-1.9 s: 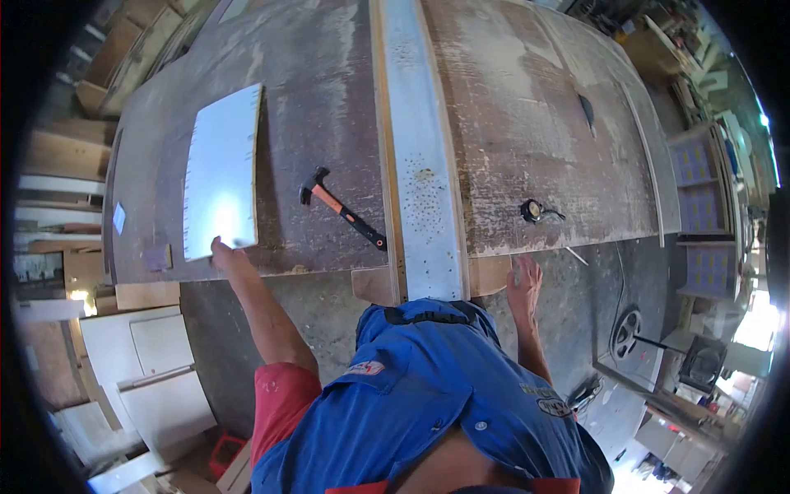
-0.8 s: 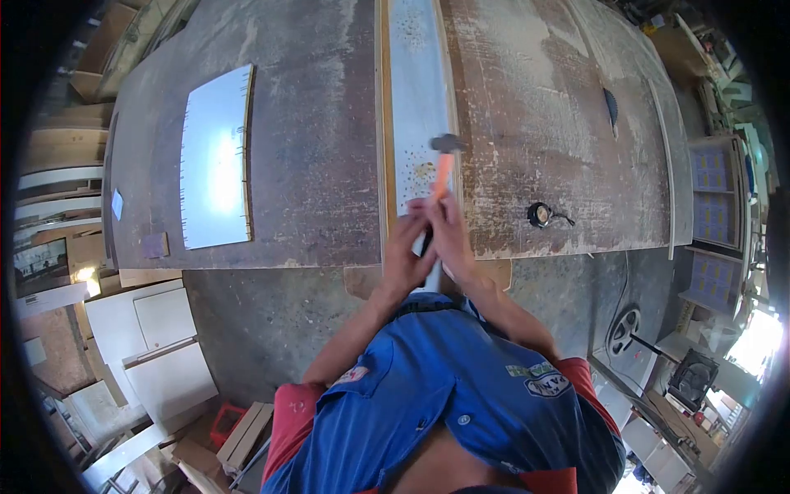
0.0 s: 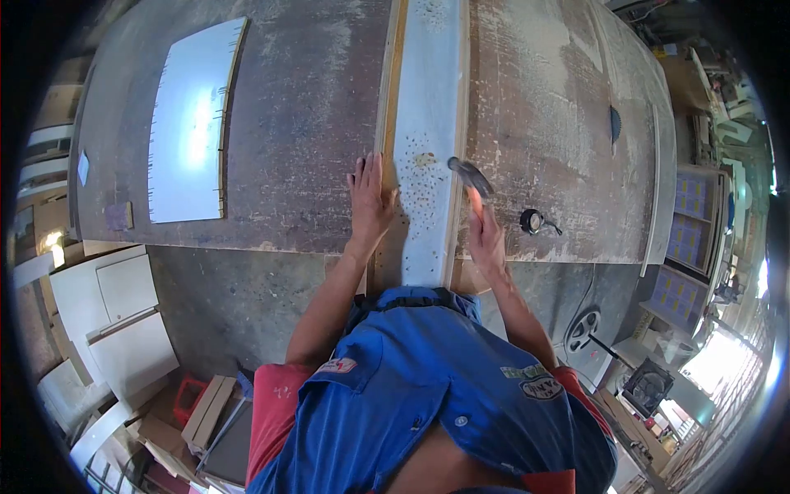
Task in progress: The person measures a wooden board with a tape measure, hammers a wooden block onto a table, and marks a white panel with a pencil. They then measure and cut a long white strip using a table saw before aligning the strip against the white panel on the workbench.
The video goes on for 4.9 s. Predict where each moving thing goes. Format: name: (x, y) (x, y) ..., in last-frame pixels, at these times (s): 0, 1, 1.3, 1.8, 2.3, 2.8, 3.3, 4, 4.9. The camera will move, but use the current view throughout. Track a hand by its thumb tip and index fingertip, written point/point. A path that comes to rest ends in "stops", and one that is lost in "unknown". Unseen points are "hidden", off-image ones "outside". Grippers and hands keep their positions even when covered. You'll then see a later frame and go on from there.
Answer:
white rectangular panel with edge marks: (191, 123) (191, 123) (191, 123) (191, 123) (191, 123) (191, 123) (191, 123) (198, 119) (193, 178)
claw hammer with orange and black handle: (478, 210) (480, 219) (479, 218) (466, 33) outside outside (332, 96) stops
black tape measure: (532, 221) (532, 221) (532, 221) (532, 221) (532, 221) (532, 221) (530, 222) (528, 224) (347, 178)
left hand: (392, 188)/(378, 151) (391, 188)/(379, 153) (407, 176)/(404, 142) (438, 119)/(441, 91) unknown
right hand: (469, 212)/(472, 205) (473, 225)/(473, 222) (476, 234)/(475, 227) (465, 28)/(473, 10) outside outside (337, 102)/(336, 71) (518, 225)/(528, 204) (398, 230)/(395, 210)

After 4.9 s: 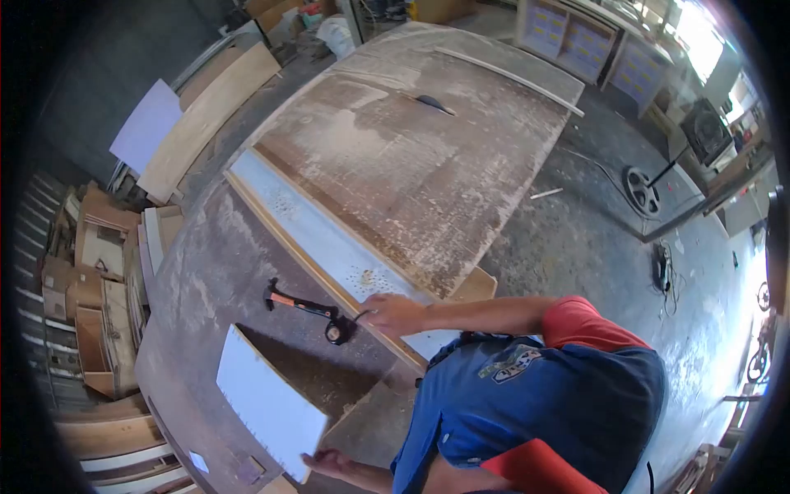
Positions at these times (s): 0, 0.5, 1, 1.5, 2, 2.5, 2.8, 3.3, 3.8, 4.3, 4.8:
white rectangular panel with edge marks: (269, 405) (274, 339) (557, 177) (597, 214) (525, 203) (474, 210) (465, 206) (472, 191) (472, 191) (467, 194) (464, 204)
long white strip: (512, 75) (512, 75) (512, 75) (512, 75) (512, 75) (512, 75) (512, 75) (512, 75) (503, 88) (467, 109) (441, 149)
left hand: (304, 452)/(308, 444) (327, 401)/(317, 401) (590, 208)/(576, 196) (604, 218)/(605, 204) (506, 250)/(503, 250) (452, 244)/(433, 237) (464, 231)/(447, 221) (458, 232)/(445, 230) (502, 160)/(488, 156) (477, 160)/(467, 150) (393, 206)/(388, 197)
right hand: (375, 326)/(359, 319) (515, 224)/(509, 221) (553, 143)/(541, 142) (570, 180)/(563, 177) (567, 185)/(553, 188) (520, 208)/(521, 218) (518, 207)/(520, 216) (552, 110)/(552, 108) (537, 107)/(534, 110) (505, 148)/(501, 141) (524, 173)/(519, 158)

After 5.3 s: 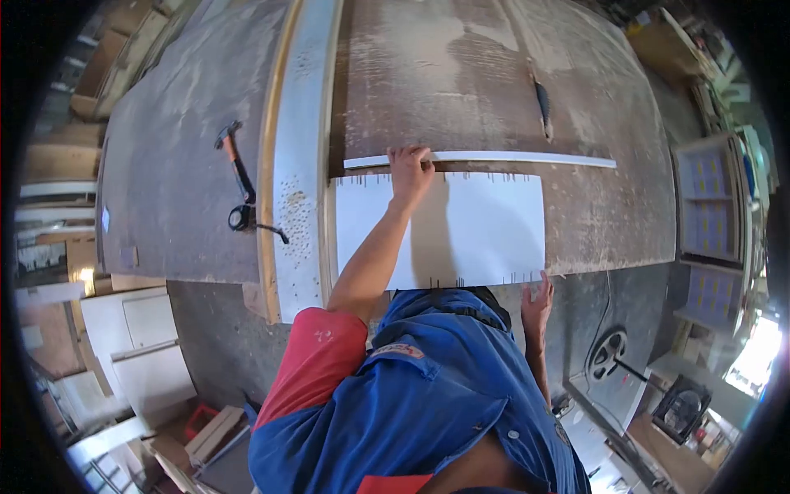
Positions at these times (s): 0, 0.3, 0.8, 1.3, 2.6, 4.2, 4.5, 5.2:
white rectangular panel with edge marks: (439, 231) (440, 230) (440, 231) (441, 229) (529, 233) (529, 233) (529, 233) (472, 226)
long white strip: (481, 156) (471, 161) (470, 169) (465, 169) (529, 171) (564, 178) (564, 178) (509, 169)
left hand: (427, 159)/(425, 144) (404, 163)/(410, 155) (405, 164)/(407, 162) (399, 162)/(401, 161) (455, 190)/(444, 164) unknown
right hand: (526, 284)/(543, 268) (530, 281)/(546, 266) (531, 280)/(541, 270) (531, 278)/(539, 269) (665, 257)/(656, 245) unknown

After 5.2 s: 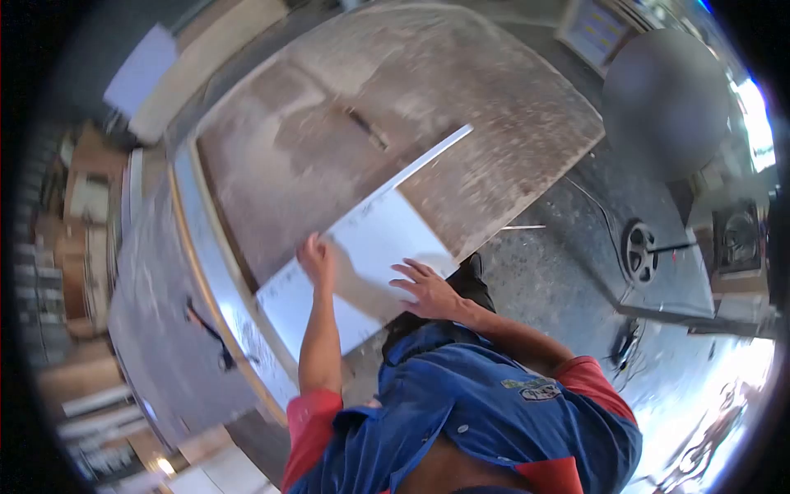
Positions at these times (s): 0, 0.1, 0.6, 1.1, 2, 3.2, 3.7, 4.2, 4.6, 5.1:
white rectangular panel with edge marks: (355, 274) (352, 280) (343, 288) (333, 272) (322, 248) (316, 242) (315, 239) (316, 231) (342, 259) (360, 283)
long white strip: (364, 204) (357, 210) (342, 221) (334, 206) (329, 187) (320, 183) (318, 179) (301, 189) (318, 219) (335, 236)
left hand: (323, 241)/(316, 233) (321, 242)/(315, 234) (309, 239)/(308, 237) (299, 222)/(299, 220) (290, 207)/(290, 204) (285, 200)/(284, 197) (283, 196)/(283, 194) (284, 194)/(283, 190) (306, 225)/(304, 222) (321, 244)/(317, 236)
right hand: (407, 297)/(398, 278) (388, 322)/(372, 299) (378, 324)/(353, 304) (364, 304)/(342, 284) (353, 284)/(329, 265) (344, 272)/(320, 255) (343, 268)/(318, 250) (340, 269)/(319, 247) (368, 303)/(349, 285) (486, 226)/(486, 219)

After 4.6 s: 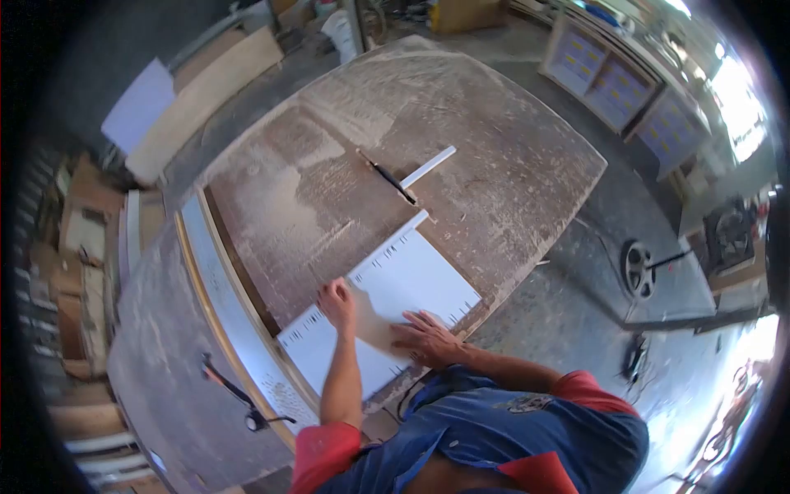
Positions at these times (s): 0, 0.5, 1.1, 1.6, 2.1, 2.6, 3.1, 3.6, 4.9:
white rectangular panel with edge marks: (380, 315) (398, 336) (388, 340) stops
long white strip: (352, 275) (370, 291) (386, 299) (444, 330) (490, 315) (500, 291) (502, 292) (510, 330) (590, 411)
short white strip offcut: (428, 167) (428, 167) (428, 167) (428, 167) (417, 175) (485, 251) (473, 235) (444, 229) hidden
left hand: (341, 282)/(338, 279) (357, 301)/(351, 292) (398, 313)/(386, 308) (459, 330)/(448, 329) (504, 324)/(502, 326) (512, 306)/(516, 308) (511, 304)/(516, 308) (513, 322)/(510, 327) (592, 409)/(590, 406)
right hand: (416, 356)/(396, 341) (518, 273)/(516, 266) (584, 184)/(571, 183) (571, 158)/(578, 152) (446, 154)/(438, 142) (523, 216)/(512, 210) (528, 210)/(514, 200) (508, 244)/(488, 231) (464, 400)/(456, 396)

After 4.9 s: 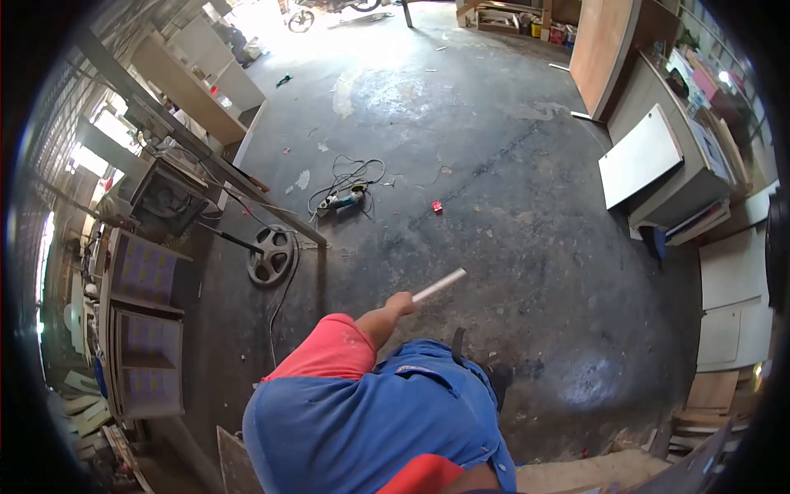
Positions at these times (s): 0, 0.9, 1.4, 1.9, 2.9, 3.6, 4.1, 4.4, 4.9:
long white strip: (413, 300) (506, 269) (527, 296) (567, 317) (689, 355) outside outside stops
short white strip offcut: hidden (598, 350) (548, 410) (548, 410) hidden hidden hidden hidden hidden
left hand: (410, 305)/(410, 302) (508, 275)/(504, 272) (530, 299)/(525, 300) (559, 321)/(556, 319) (694, 353)/(693, 360) (701, 365)/(696, 367) (725, 360)/(721, 363) (732, 341)/(729, 344) (729, 345)/(728, 344)
right hand: (484, 422)/(485, 428) (636, 378)/(642, 377) (491, 445)/(488, 447) (597, 442)/(599, 442) (691, 389)/(692, 394) (671, 478)/(665, 487) (679, 469)/(675, 481) (688, 437)/(687, 449) (697, 400)/(694, 401)

